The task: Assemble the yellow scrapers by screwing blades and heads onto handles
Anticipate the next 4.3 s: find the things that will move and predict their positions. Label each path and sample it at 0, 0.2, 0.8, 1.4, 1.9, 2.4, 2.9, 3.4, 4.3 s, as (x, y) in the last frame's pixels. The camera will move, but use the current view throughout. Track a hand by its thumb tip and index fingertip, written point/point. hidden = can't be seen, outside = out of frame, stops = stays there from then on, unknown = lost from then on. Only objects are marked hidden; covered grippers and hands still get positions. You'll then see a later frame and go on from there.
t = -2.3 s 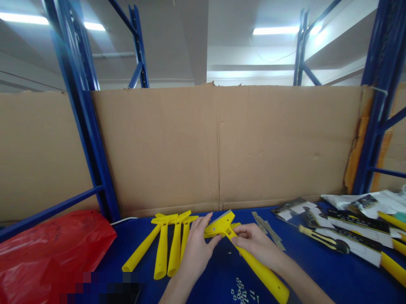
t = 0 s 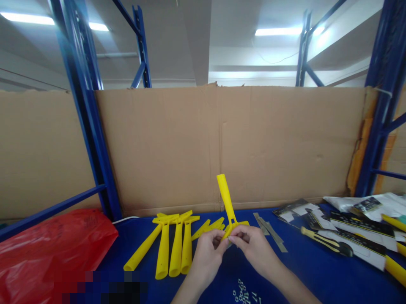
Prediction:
yellow scraper with metal blade: (229, 209) (230, 210) (230, 208) (223, 214) (220, 215) (219, 215) stops
yellow and black screwdriver: (322, 240) (322, 240) (322, 240) (322, 240) (315, 239) (272, 230) (263, 236) (260, 245) (259, 239)
left hand: (232, 236)/(232, 242) (232, 239)/(232, 245) (232, 237)/(232, 243) (229, 238)/(228, 242) (224, 237)/(227, 239) (224, 237)/(226, 236) (223, 236)/(224, 235) (223, 237)/(225, 236) (223, 237)/(225, 240)
right hand: (229, 237)/(228, 243) (230, 238)/(229, 245) (231, 235)/(235, 243) (250, 217)/(250, 223) (314, 238)/(303, 228) (271, 228)/(267, 223) (264, 242)/(260, 233) (263, 248)/(254, 246) (265, 241)/(266, 235)

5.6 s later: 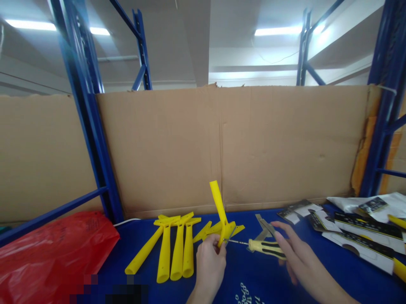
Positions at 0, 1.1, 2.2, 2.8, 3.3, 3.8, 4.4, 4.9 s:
left hand: (222, 241)/(226, 244) (220, 243)/(224, 246) (219, 243)/(224, 245) (219, 243)/(224, 246) (219, 244)/(223, 249) (218, 244)/(222, 249) (218, 242)/(223, 247) (219, 234)/(221, 233)
right hand: (273, 233)/(269, 222) (272, 233)/(269, 221) (272, 234)/(270, 218) (271, 233)/(270, 218) (269, 238)/(265, 224) (268, 245)/(264, 239) (267, 248)/(264, 249) (263, 243)/(257, 242)

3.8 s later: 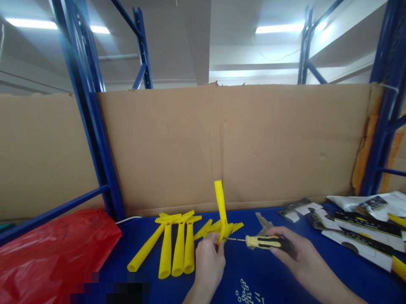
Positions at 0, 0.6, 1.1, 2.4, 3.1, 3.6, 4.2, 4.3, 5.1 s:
yellow scraper with metal blade: (223, 214) (223, 212) (217, 207) (269, 260) (266, 263) (266, 263) (254, 255) (252, 253) (237, 247)
yellow and black screwdriver: (261, 242) (262, 243) (260, 244) (273, 239) stops
left hand: (219, 242)/(223, 247) (219, 240)/(223, 245) (220, 231)/(222, 231) (234, 247)/(242, 242) (235, 255)/(232, 251) (239, 280)/(244, 278) (235, 247)/(236, 250) (231, 237)/(232, 241) (226, 226)/(223, 225)
right hand: (268, 243)/(264, 237) (267, 246)/(264, 246) (263, 240)/(257, 240) (262, 239)/(256, 224) (257, 245)/(258, 222) (255, 253)/(248, 237) (245, 248)/(241, 233) (242, 245)/(239, 231) (240, 260)/(229, 233)

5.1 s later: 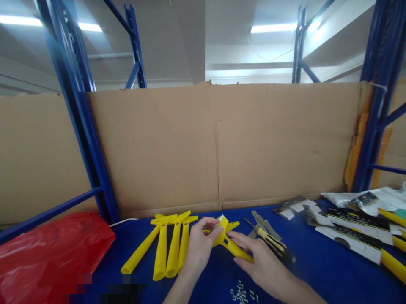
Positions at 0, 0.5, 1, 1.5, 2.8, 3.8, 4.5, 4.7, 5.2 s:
yellow scraper with metal blade: (232, 247) (233, 250) (246, 254) (210, 214) (223, 220) (220, 222) (206, 221) stops
yellow and black screwdriver: (269, 239) (269, 239) (269, 239) (269, 239) (269, 239) (269, 239) (262, 226) (262, 225) (253, 231)
left hand: (222, 225)/(219, 225) (222, 229)/(220, 229) (219, 247)/(233, 228) (224, 233)/(222, 228) (236, 247)/(236, 238) (235, 248)/(233, 241) (218, 239)/(217, 234) stops
right hand: (236, 259)/(225, 233) (238, 264)/(225, 233) (239, 255)/(233, 226) (247, 277)/(243, 274) (239, 242)/(240, 249) (240, 235)/(246, 241) (266, 221)/(268, 215) (266, 215)/(271, 215) (259, 226)/(261, 223)

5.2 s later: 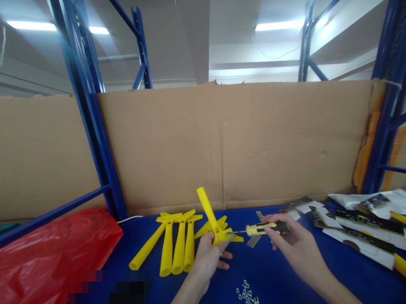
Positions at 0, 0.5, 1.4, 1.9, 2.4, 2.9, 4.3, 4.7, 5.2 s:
yellow and black screwdriver: (261, 230) (258, 232) (259, 236) (258, 235) (259, 233) (259, 234) (259, 235) (259, 234) (260, 238)
right hand: (265, 225)/(267, 223) (266, 232)/(262, 226) (266, 229)/(263, 222) (267, 226)/(265, 216) (267, 223)/(266, 216) (266, 223)/(265, 215) (266, 224)/(264, 218) (267, 223)/(268, 211) (269, 222)/(264, 215)

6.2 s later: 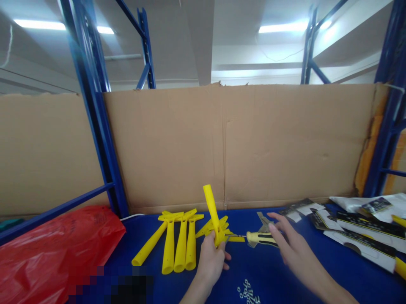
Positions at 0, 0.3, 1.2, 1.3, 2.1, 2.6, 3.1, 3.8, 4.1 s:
left hand: (222, 241)/(224, 233) (222, 241)/(224, 233) (221, 241)/(223, 233) (221, 241)/(223, 233) (222, 240)/(223, 232) (219, 239)/(217, 229) (222, 237)/(218, 227) (219, 234)/(217, 225) (223, 230)/(219, 223)
right hand: (270, 224)/(266, 215) (270, 224)/(267, 219) (267, 228)/(265, 217) (267, 231)/(265, 214) (266, 231)/(265, 233) (263, 238)/(262, 235) (264, 233)/(268, 244) (260, 243)/(260, 247) (260, 240)/(261, 241)

